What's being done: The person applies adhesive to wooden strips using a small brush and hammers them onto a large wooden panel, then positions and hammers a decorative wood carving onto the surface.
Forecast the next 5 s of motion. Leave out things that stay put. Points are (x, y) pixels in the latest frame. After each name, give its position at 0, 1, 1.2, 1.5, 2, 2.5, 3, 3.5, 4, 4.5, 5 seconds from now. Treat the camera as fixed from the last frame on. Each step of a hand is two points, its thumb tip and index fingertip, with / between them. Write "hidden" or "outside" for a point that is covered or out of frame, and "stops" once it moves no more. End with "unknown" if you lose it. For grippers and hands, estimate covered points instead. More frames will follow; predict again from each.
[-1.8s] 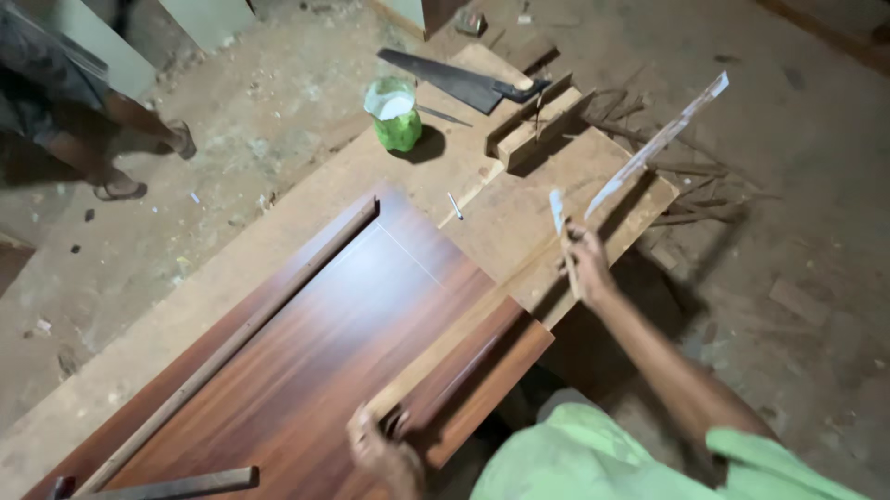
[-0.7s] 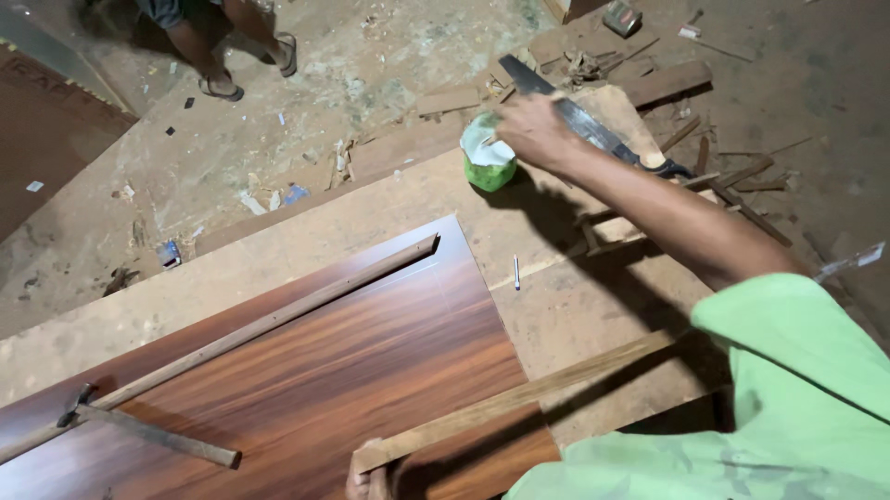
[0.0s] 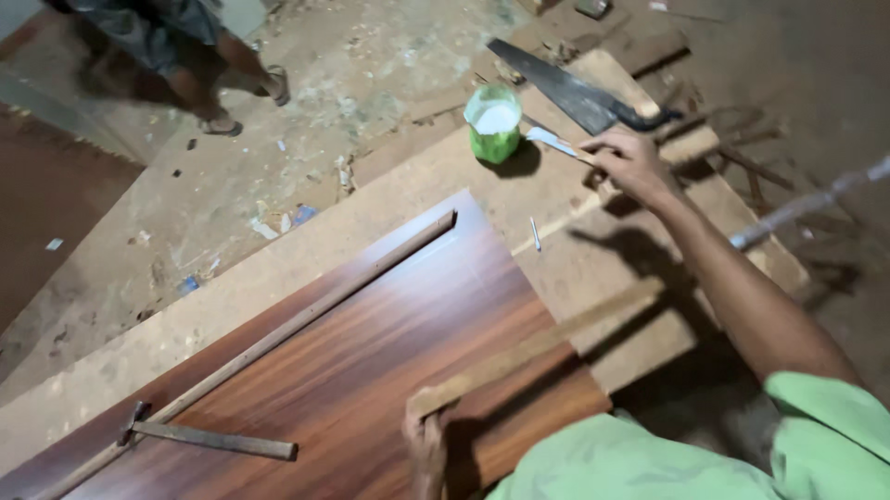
light wooden molding strip: (633, 299) (593, 317) (596, 315) (598, 306) (597, 302) (595, 294) (589, 299) (597, 309) (605, 312) (605, 313) (604, 320)
small glue brush stick: (570, 151) (658, 325) (668, 315) (691, 298) (719, 276) (727, 260) (726, 266) (627, 338) (655, 336) (632, 340) (615, 356)
left hand: (431, 400)/(437, 391) (434, 423)/(434, 415) (428, 427)/(429, 416) (418, 429)/(419, 416) (404, 426)/(410, 418) (402, 427)/(406, 419) (405, 427)/(408, 418) (414, 431)/(416, 419) (424, 433)/(426, 425) (431, 432)/(431, 425) (442, 432)/(443, 424)
right hand: (600, 157)/(584, 150) (679, 347)/(670, 328) (688, 336)/(677, 317) (710, 320)/(701, 304) (739, 294)/(727, 279) (747, 280)/(736, 262) (745, 287)/(732, 267) (648, 358)/(635, 340) (673, 357)/(667, 338) (650, 362)/(638, 339) (628, 386)/(624, 362)

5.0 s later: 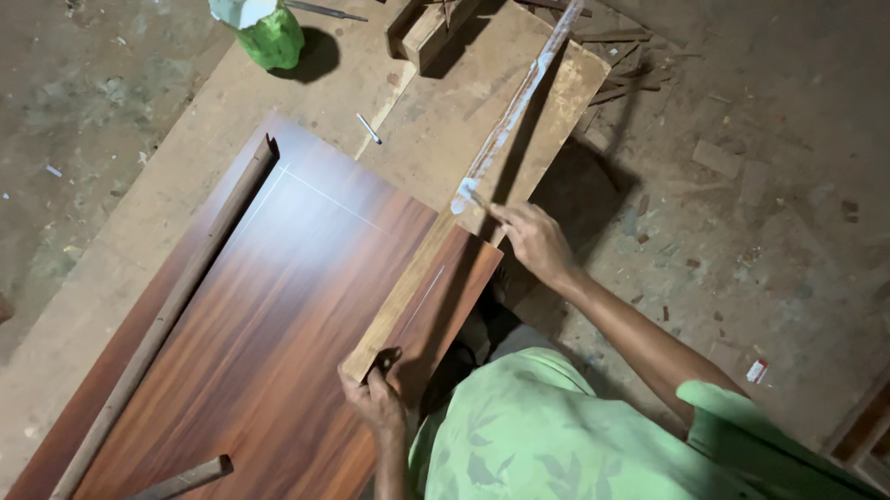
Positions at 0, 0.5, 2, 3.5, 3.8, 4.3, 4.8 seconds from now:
light wooden molding strip: (469, 182) (471, 183) (471, 193) (489, 149) (476, 147) (459, 167) (460, 193)
small glue brush stick: (488, 207) (483, 214) (498, 232) outside outside (426, 190) (406, 343)
left hand: (369, 357)/(367, 351) (376, 354)/(374, 345) (388, 345)/(390, 336) (365, 338)/(363, 331) (360, 333)/(359, 323) (378, 314)/(384, 307) (396, 320)/(401, 315)
right hand: (508, 228)/(497, 209) (500, 232)/(488, 217) (510, 242)/(498, 223) outside outside (442, 196)/(431, 178) (432, 352)/(418, 334)

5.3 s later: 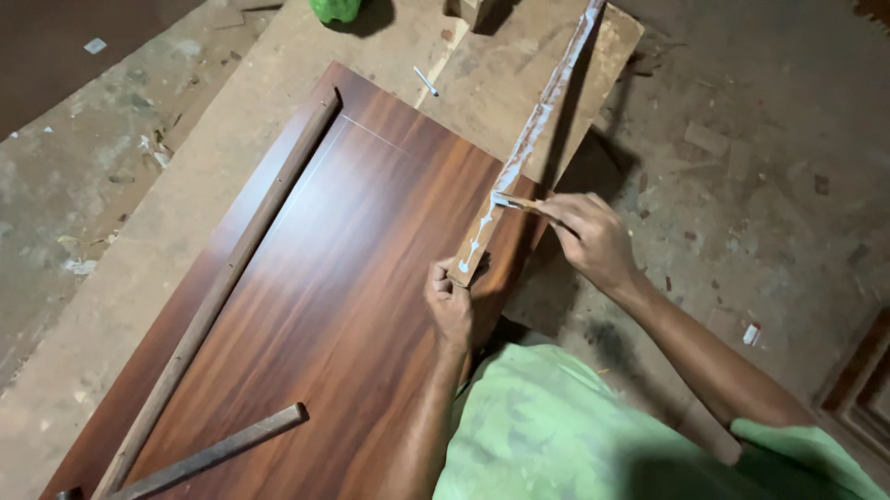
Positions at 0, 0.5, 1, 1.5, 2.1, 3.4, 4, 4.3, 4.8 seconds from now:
light wooden molding strip: (537, 125) (538, 121) (538, 122) (535, 131) (534, 130) (527, 108) (473, 142) (475, 142) (479, 196)
small glue brush stick: (528, 206) (543, 174) (539, 178) (510, 261) (516, 268) outside outside outside hidden
left hand: (460, 264)/(466, 261) (456, 268)/(461, 264) (460, 265)/(465, 262) (474, 260)/(476, 261) (475, 264)/(473, 256) (410, 299)/(398, 296) (388, 264)/(397, 265) (384, 260)/(405, 264) (373, 358)/(392, 360)
right hand: (552, 223)/(543, 204) (562, 187)/(551, 169) (558, 198)/(548, 176) (533, 281)/(520, 260) (530, 281)/(514, 265) outside (499, 72)/(482, 37) (523, 88)/(501, 61) (529, 113)/(525, 107)

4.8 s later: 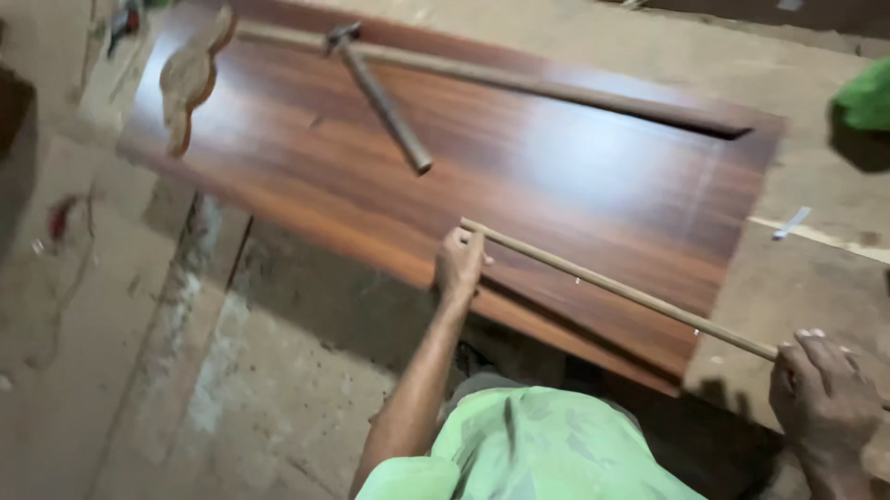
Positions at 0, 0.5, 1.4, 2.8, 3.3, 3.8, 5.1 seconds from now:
light wooden molding strip: (661, 307) (436, 275) (341, 214) (434, 267) (440, 269) (387, 244) (300, 194)
left hand: (478, 229)/(478, 246) (275, 208)/(262, 206) (268, 188)/(263, 164) unknown
right hand: (785, 358)/(793, 351) (504, 309)/(503, 280) (369, 236)/(368, 213) (323, 226)/(321, 210) (319, 225)/(320, 208) (321, 226)/(322, 213) (276, 191)/(266, 169)

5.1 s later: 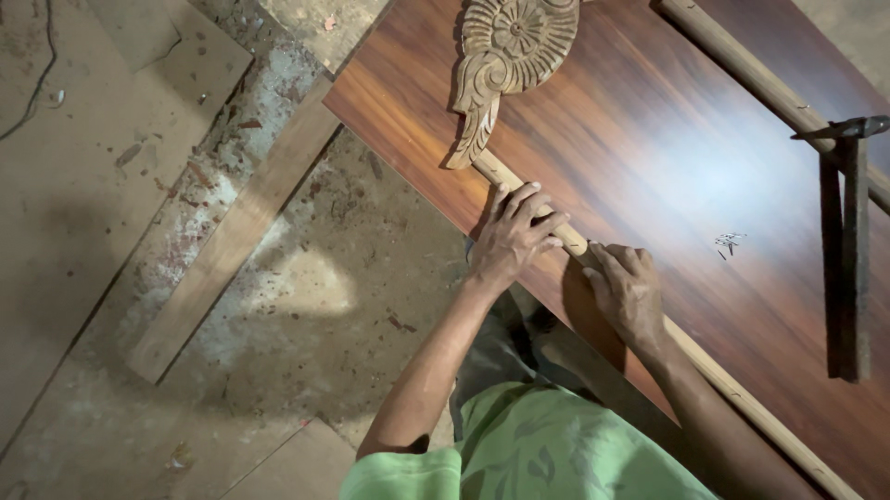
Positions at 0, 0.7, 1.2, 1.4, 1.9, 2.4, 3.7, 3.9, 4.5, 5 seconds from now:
light wooden molding strip: (674, 333) (666, 331) (666, 330) (658, 329) (660, 326) (651, 322) (653, 329) (654, 328) (662, 330) (669, 334)
wooden-handled hammer: (854, 236) (853, 232) (812, 204) (598, 217) (580, 209) (588, 202) (598, 215) (565, 193) (600, 214) (572, 210)
left hand: (555, 244)/(564, 217) (556, 241)/(561, 215) (553, 240)/(558, 214) (538, 234)/(553, 214) (538, 228)/(554, 211) (526, 226)/(553, 215) (548, 233)/(550, 214) (540, 231)/(551, 218) stops
right hand: (588, 270)/(595, 244) (795, 260)/(852, 245) (770, 271)/(791, 241) (639, 267)/(636, 234) (618, 258)/(616, 226) (613, 249)/(615, 215) (607, 250)/(597, 216) (607, 242)/(599, 209) (614, 249)/(603, 230) (605, 257)/(597, 212)

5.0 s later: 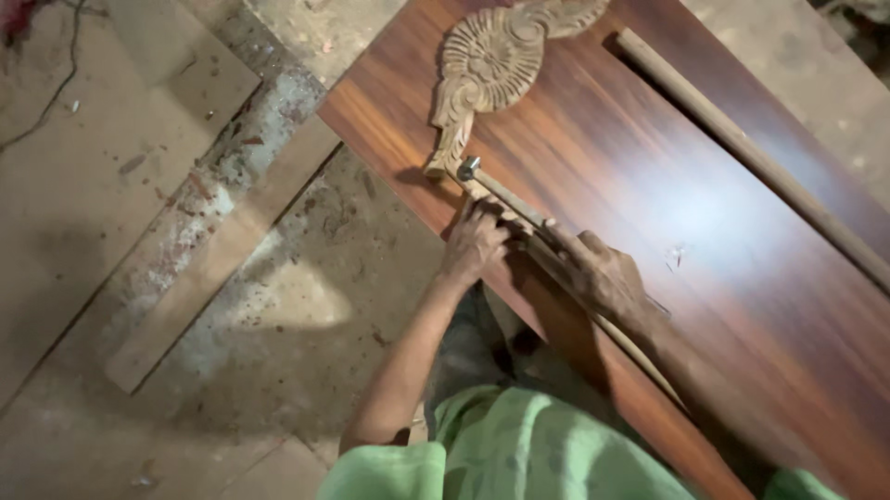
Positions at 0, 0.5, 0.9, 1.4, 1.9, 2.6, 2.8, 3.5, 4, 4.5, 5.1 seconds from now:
light wooden molding strip: (626, 343) (634, 359) stops
wooden-handled hammer: (535, 222) (581, 277) (555, 258) (514, 295) (501, 330) (521, 329) (517, 310) (539, 246) (543, 236) (522, 256) (504, 243)
small metal nail punch: hidden outside outside (384, 76) (462, 177) (470, 187) stops
left hand: (510, 242)/(518, 226) (500, 221)/(506, 202) (367, 21)/(376, 2) (390, 104)/(393, 84) (465, 189)/(468, 182) (473, 190)/(477, 183) (473, 190)/(477, 183) (473, 192)/(479, 182) (476, 182)/(482, 174) (478, 192)/(482, 184) (471, 193)/(479, 187)
right hand: (567, 268)/(559, 226) (588, 323)/(606, 295) (552, 296)/(577, 274) (507, 330)/(533, 309) (488, 366)/(514, 344) (505, 367)/(532, 339) (506, 358)/(534, 328) (528, 334)/(557, 286) (529, 314)/(557, 276) (515, 316)/(541, 278) (519, 308)/(534, 260)

